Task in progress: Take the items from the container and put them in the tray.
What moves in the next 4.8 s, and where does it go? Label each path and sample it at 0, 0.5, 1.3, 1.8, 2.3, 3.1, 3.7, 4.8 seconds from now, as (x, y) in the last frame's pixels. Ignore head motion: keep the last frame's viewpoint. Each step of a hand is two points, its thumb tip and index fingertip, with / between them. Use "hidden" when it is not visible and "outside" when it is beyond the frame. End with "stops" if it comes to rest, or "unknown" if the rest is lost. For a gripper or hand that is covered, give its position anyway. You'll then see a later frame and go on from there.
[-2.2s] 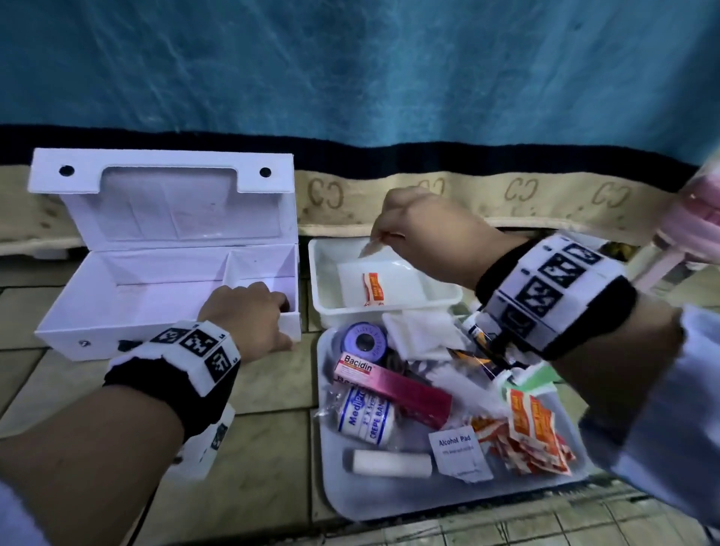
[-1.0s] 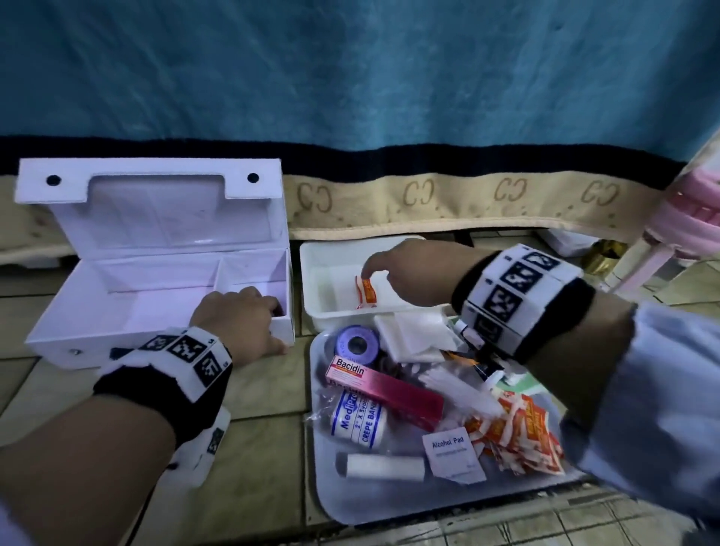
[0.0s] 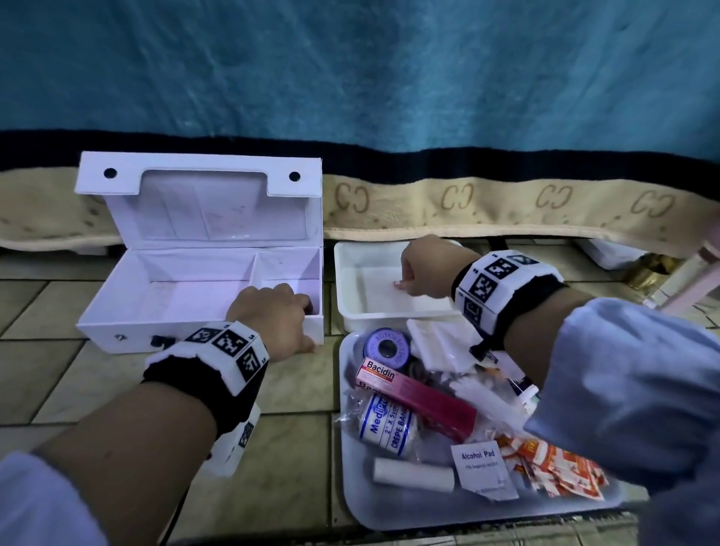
orange adhesive bandage packet: (398, 286) (523, 353) (548, 420) stops
black tube with white cap: (541, 342) (541, 342) (541, 342) (541, 342) (541, 342) (541, 342) (541, 342) (550, 330)
left hand: (324, 342)/(309, 308) (320, 341)/(309, 308) (323, 341)/(310, 305) (324, 343)/(313, 309) (324, 339)/(309, 305) (319, 340)/(309, 308) (344, 318)/(342, 290) (553, 383)/(513, 325)
right hand: (403, 284)/(420, 283) (556, 341)/(554, 343) (608, 444)/(591, 448) (365, 326)/(364, 322) (395, 289)/(395, 286) (453, 372)/(450, 336) (571, 368)/(582, 361) (551, 341)/(550, 336)

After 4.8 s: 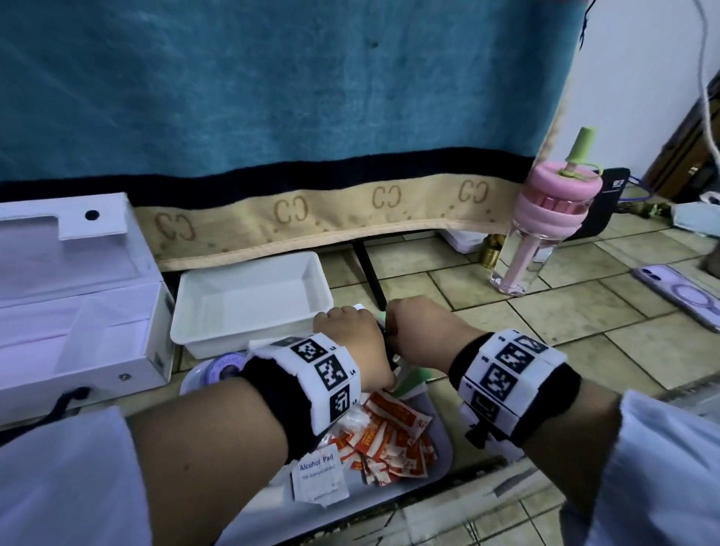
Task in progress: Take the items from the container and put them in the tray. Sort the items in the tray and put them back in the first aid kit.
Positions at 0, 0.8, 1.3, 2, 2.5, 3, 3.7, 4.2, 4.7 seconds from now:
black tube with white cap: hidden (350, 324) (68, 284) outside outside outside outside outside outside
black tube with white cap: (385, 323) (377, 279) (175, 262) outside outside outside outside outside outside
left hand: (393, 373)/(359, 324) (363, 332)/(326, 287) (101, 290)/(54, 239) outside outside outside outside outside outside
right hand: (387, 333)/(392, 328) (381, 308)/(393, 306) (148, 306)/(162, 237) outside outside outside outside outside (14, 387)/outside

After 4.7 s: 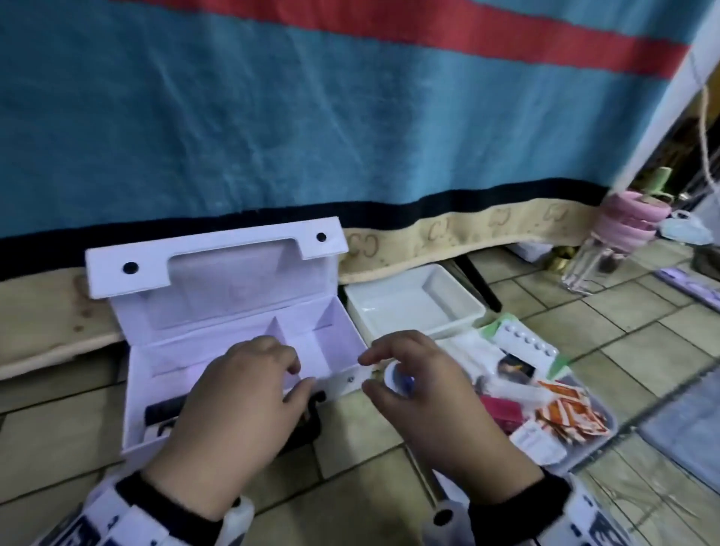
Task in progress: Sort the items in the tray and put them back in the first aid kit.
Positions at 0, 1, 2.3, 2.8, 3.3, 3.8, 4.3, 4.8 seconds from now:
black tube with white cap: (516, 367) (508, 358) (325, 320) (201, 385) (192, 395) (196, 402) stops
pink Bacidin box: (497, 411) (461, 408) (174, 348) (200, 348) (200, 368) (207, 366) (204, 371) (203, 371)
left hand: (319, 377)/(304, 378) (452, 397)/(457, 377) (93, 371)/(136, 344) (145, 349)/(169, 324) (150, 410)/(173, 383) (144, 375)/(193, 351) (138, 382)/(199, 359) (138, 378)/(196, 355)
right hand: (363, 384)/(353, 366) (507, 362)/(524, 360) (336, 336)/(344, 331) (223, 381)/(200, 357) (192, 396)/(169, 369) (194, 398)/(179, 376) (205, 393)/(178, 379) (210, 408)/(195, 377)

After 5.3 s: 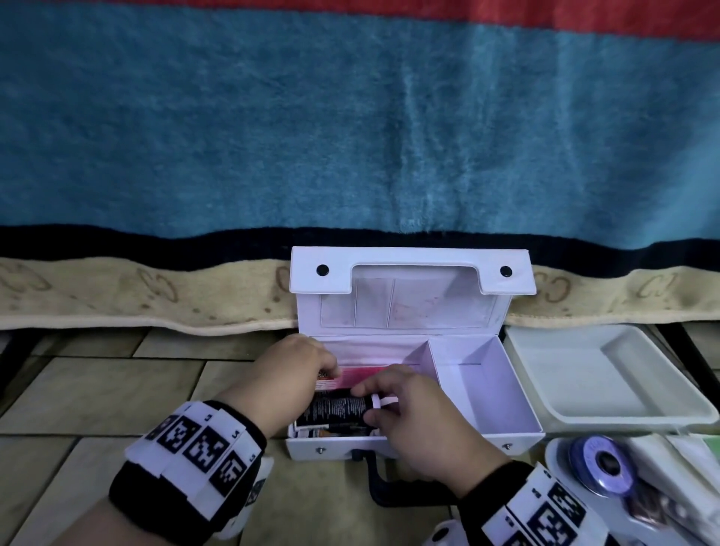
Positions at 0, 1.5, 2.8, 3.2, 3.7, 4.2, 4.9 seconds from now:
pink Bacidin box: (350, 377) (378, 383) stops
white gauze packet: (677, 471) (677, 471) (677, 471) (677, 471) (677, 471) (663, 455) (671, 430)
left hand: (300, 369)/(348, 359) (357, 363)/(401, 359) outside outside outside (709, 535)/(710, 509) (715, 469)/outside
right hand: (362, 408)/(345, 388) (495, 388)/(476, 354) outside outside outside outside outside

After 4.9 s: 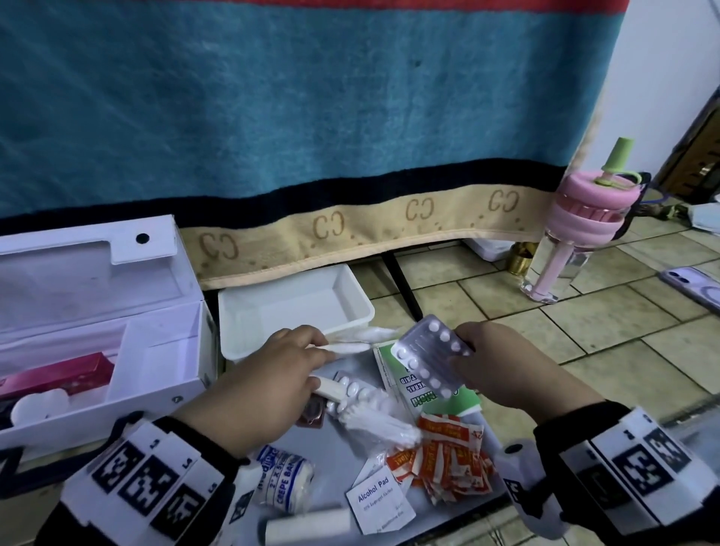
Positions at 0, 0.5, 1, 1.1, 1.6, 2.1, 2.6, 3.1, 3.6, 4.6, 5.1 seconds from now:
blister pack of round pills: (432, 356) (393, 337) (320, 355) (319, 355) (319, 355) (314, 357) (282, 325) (65, 308) (42, 318) (91, 363) (80, 358)
blister pack of oblong pills: (358, 394) hidden hidden hidden hidden (377, 358) (397, 292) (91, 333) (20, 346) (84, 366) (74, 369)
white gauze packet: (351, 344) (340, 388) stops
bag of cotton swabs: (380, 426) (380, 426) (380, 426) (380, 426) (369, 443) (367, 443) (367, 443) hidden hidden hidden hidden
left hand: (324, 366)/(351, 342) (333, 378)/(311, 383) (299, 356)/(291, 365) (296, 355)/(288, 364) (296, 354)/(289, 361) (291, 357)/(286, 364) (244, 329)/(241, 334) outside outside outside outside
right hand: (456, 355)/(460, 365) (412, 341)/(420, 349) (408, 359)/(389, 364) (394, 377)/(387, 377) (372, 398)/(380, 384) (388, 363)/(394, 356) (407, 288)/(412, 295) (56, 341)/(53, 346) outside (31, 359)/(4, 357) (26, 345)/(11, 353)

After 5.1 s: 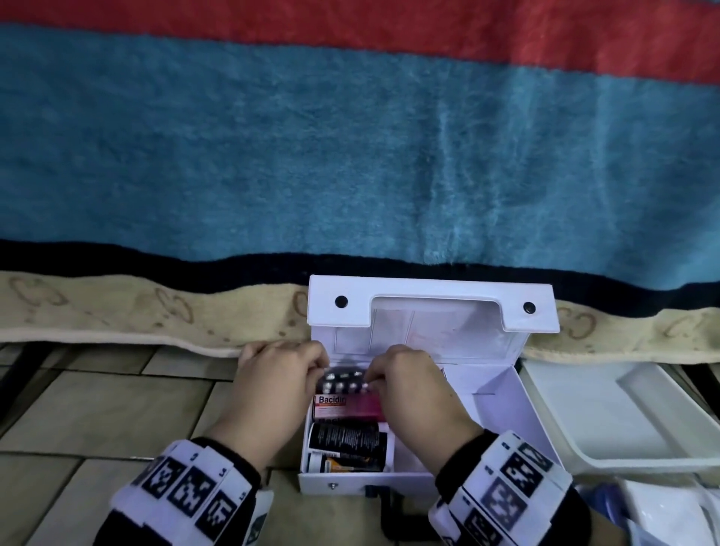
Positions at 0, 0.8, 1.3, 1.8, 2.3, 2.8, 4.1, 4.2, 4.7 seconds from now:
purple tape roll: (605, 502) (605, 502) (605, 502) (622, 515) (641, 529) (639, 539) (424, 445) (417, 445) (413, 447)
small clear case of clips: hidden hidden hidden hidden outside (670, 540) (488, 411) (474, 408) (414, 441)
white gauze packet: (673, 513) (673, 513) (673, 513) (673, 513) (692, 507) (676, 483) outside stops
left hand: (326, 364)/(332, 365) (296, 391)/(343, 345) (450, 428)/(465, 412) (643, 542)/(652, 519) (639, 536)/(659, 514) outside/(643, 499) (437, 446)/(424, 406) (421, 441)/(415, 400) (357, 446)/(374, 417)
right hand: (379, 376)/(358, 377) (396, 384)/(364, 376) outside/(719, 438) outside outside/(716, 544) (670, 539)/(676, 521) (468, 398)/(527, 440) (457, 396)/(506, 432) (427, 433)/(422, 417)

